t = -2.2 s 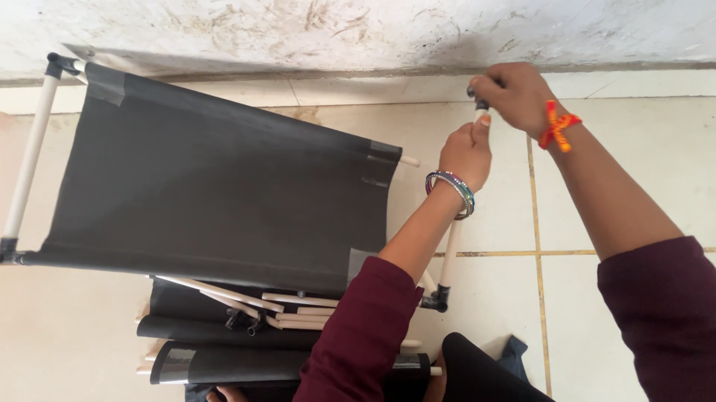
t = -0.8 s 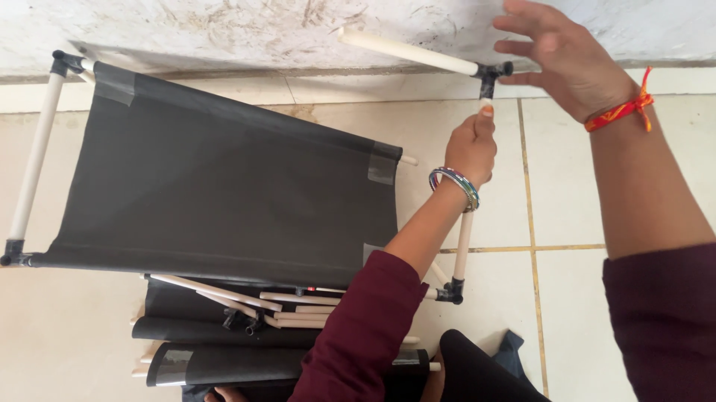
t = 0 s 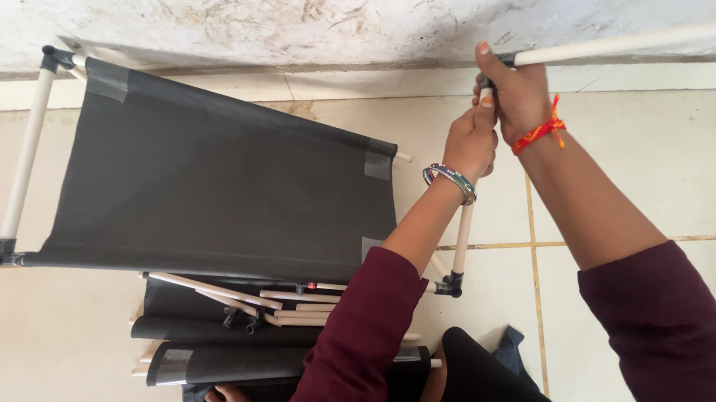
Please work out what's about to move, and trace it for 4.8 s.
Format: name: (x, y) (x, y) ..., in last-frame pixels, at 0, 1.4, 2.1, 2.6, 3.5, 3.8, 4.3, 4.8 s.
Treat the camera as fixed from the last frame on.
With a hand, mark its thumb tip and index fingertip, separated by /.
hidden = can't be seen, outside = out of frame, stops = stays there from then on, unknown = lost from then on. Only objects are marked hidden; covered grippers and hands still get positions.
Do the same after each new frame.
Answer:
long white pipe: (471, 185) (471, 182) (469, 169) (476, 169) (486, 168) stops
short white pipe: (621, 42) hidden hidden (509, 33) (396, 216) (377, 217) (397, 235) (338, 209)
black plastic corner connector: (496, 65) (494, 53) (541, 24) (579, 69) (513, 214) (497, 217) (582, 217) (492, 240)
left hand: (485, 95)/(492, 127) (490, 94)/(496, 128) (485, 85)/(487, 122) (504, 95)/(477, 80) (459, 224)/(439, 217) (460, 218)/(427, 210) (411, 238)/(395, 252) (259, 199)/(319, 216)
right hand: (481, 45)/(482, 61) (468, 63)/(480, 65) outside/(545, 2) (577, 45)/(566, 62) (493, 229)/(500, 180) (488, 239)/(472, 197) (535, 256)/(588, 213) (456, 265)/(479, 232)

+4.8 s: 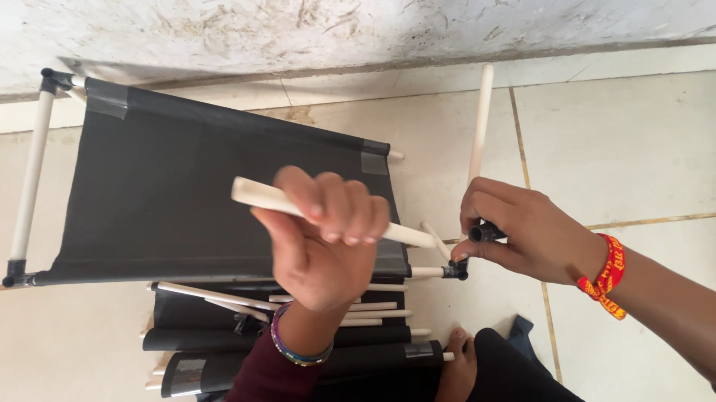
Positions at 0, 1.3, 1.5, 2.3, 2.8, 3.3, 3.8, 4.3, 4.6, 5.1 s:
long white pipe: (477, 162) (477, 162) (477, 162) (477, 162) (477, 162) (477, 162) (462, 170) (464, 165) (461, 167) (461, 172)
short white pipe: (333, 213) (392, 227) (394, 227) (407, 214) (408, 224) (492, 114) (438, 57) (434, 72) (434, 72) (429, 80)
black plastic corner connector: (487, 232) (489, 228) (490, 230) (463, 224) (462, 223) (563, 76) (479, 30) (469, 44) (464, 50) (462, 56)
left hand: (255, 209)/(316, 222) (449, 234)/(440, 219) (448, 234)/(441, 218) (431, 219)/(444, 205) (439, 213)/(448, 209) (468, 148)/(462, 111) (472, 97)/(472, 79) (476, 91)/(479, 80) (470, 92)/(464, 93) (468, 94)/(459, 97)
right hand: (453, 259)/(472, 225) (482, 247)/(478, 211) (480, 248)/(471, 220) (463, 271)/(435, 206) (450, 245)/(458, 199) (552, 84)/(565, 64) (466, 32)/(483, 26) (454, 54)/(476, 47) (456, 60)/(469, 50) (462, 69)/(464, 52)

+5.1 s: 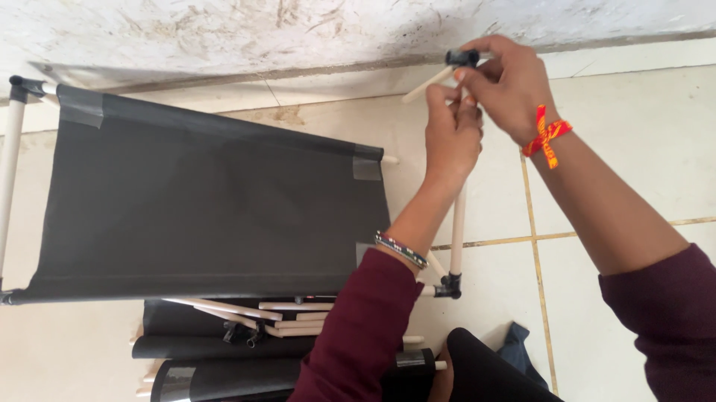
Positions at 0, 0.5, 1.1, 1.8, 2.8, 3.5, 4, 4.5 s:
black fabric shelf with pipe frame: (213, 201) (210, 208) (235, 181) (230, 191) (231, 180) stops
long white pipe: (461, 182) (461, 175) (472, 178) (470, 182) (448, 164) stops
short white pipe: (427, 85) (431, 84) (435, 95) (430, 104) (408, 86) stops
black plastic corner connector: (463, 59) (461, 59) (459, 70) (445, 73) (429, 65) stops
short white pipe: hidden hidden hidden hidden (294, 268) (294, 268) (272, 274) (277, 273)
left hand: (470, 99)/(460, 102) (381, 159)/(377, 160) (411, 74)/(427, 57) (402, 86)/(430, 64) (214, 297)/(233, 291) (219, 296)/(224, 279) (200, 306)/(207, 296) (202, 288)/(213, 281)
right hand: (463, 74)/(466, 55) (457, 62)/(459, 54) (452, 70)/(451, 65) (447, 80)/(446, 69) (345, 356)/(331, 350) (293, 291)/(298, 278) (301, 271)/(306, 262) (252, 308)/(258, 291)

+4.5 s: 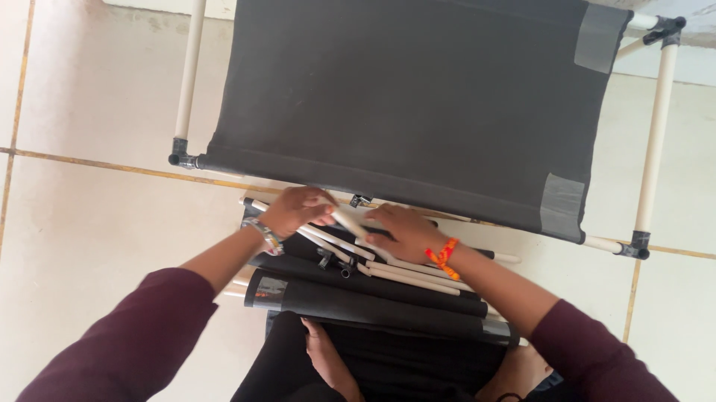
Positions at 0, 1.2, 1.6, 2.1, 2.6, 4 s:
short white pipe: (351, 224) (387, 225) (394, 249) (385, 230) (373, 238) (417, 216)
black plastic corner connector: (360, 201) (335, 215) (334, 256) (320, 227) (294, 214) (317, 207)
left hand: (330, 206)/(333, 205) (328, 223)/(342, 204) (317, 265)/(336, 239) (302, 234)/(328, 209) (293, 237)/(318, 209) (328, 216)/(327, 199)
right hand: (372, 238)/(373, 226) (388, 239)/(381, 218) (383, 256)/(372, 236) (366, 241)/(366, 223) (362, 238)/(355, 252) (386, 214)/(376, 190)

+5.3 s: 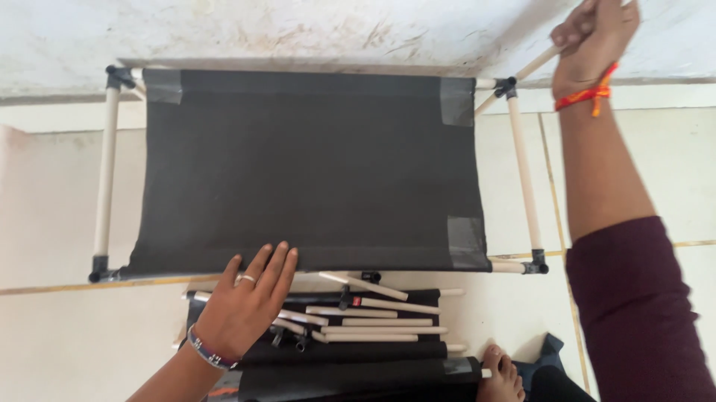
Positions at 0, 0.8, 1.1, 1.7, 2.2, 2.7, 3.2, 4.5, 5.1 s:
short white pipe: (565, 42) (569, 30) (562, 25) (564, 33) (568, 36) (547, 50) (523, 66) stops
short white pipe: (401, 306) (401, 306) (401, 306) (401, 306) (401, 306) (401, 306) (401, 306) (407, 291) (415, 317)
black plastic corner connector: (370, 277) (370, 277) (370, 277) (370, 277) (370, 277) (370, 277) (370, 277) (370, 277) (351, 291)
left hand: (277, 287)/(291, 251) (277, 284)/(298, 251) (286, 280)/(302, 250) (280, 279)/(296, 251) (287, 284)/(301, 258) (287, 275)/(301, 243) (299, 293)/(307, 280) (337, 272)/(341, 262) (362, 302)/(361, 286)
right hand: outside/(597, 12) outside outside/(560, 11) outside/(565, 11) (575, 0)/(563, 26) unknown

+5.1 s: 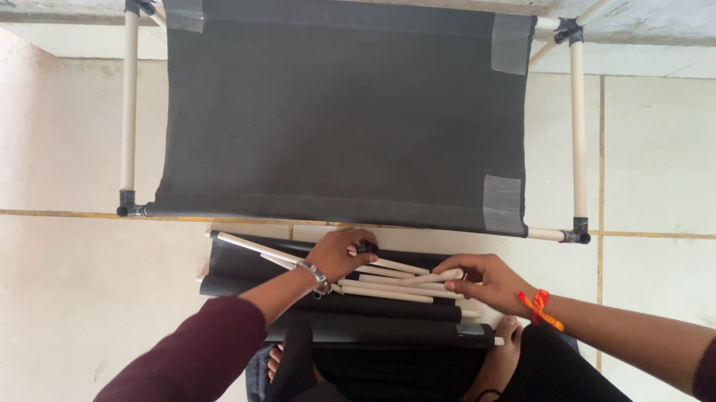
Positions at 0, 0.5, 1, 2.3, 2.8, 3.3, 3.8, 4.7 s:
short white pipe: (431, 278) (431, 279) (448, 264) (583, 220) (692, 219) (688, 220) (685, 231) (686, 246)
black plastic corner connector: (365, 248) (390, 258) (394, 253) (578, 167) outside outside outside outside
left hand: (376, 260)/(375, 244) (394, 274)/(402, 257) (394, 267)/(403, 237) (536, 255)/(512, 198) (549, 247)/(580, 209) (563, 240)/(585, 206) (570, 241)/(587, 208) (568, 248)/(582, 219)
right hand: (445, 287)/(436, 277) (427, 289)/(432, 277) (424, 272)/(424, 250) (575, 215)/(556, 213) outside/(672, 225) (706, 227)/(664, 226) (690, 249)/(660, 254) (652, 270)/(664, 274)

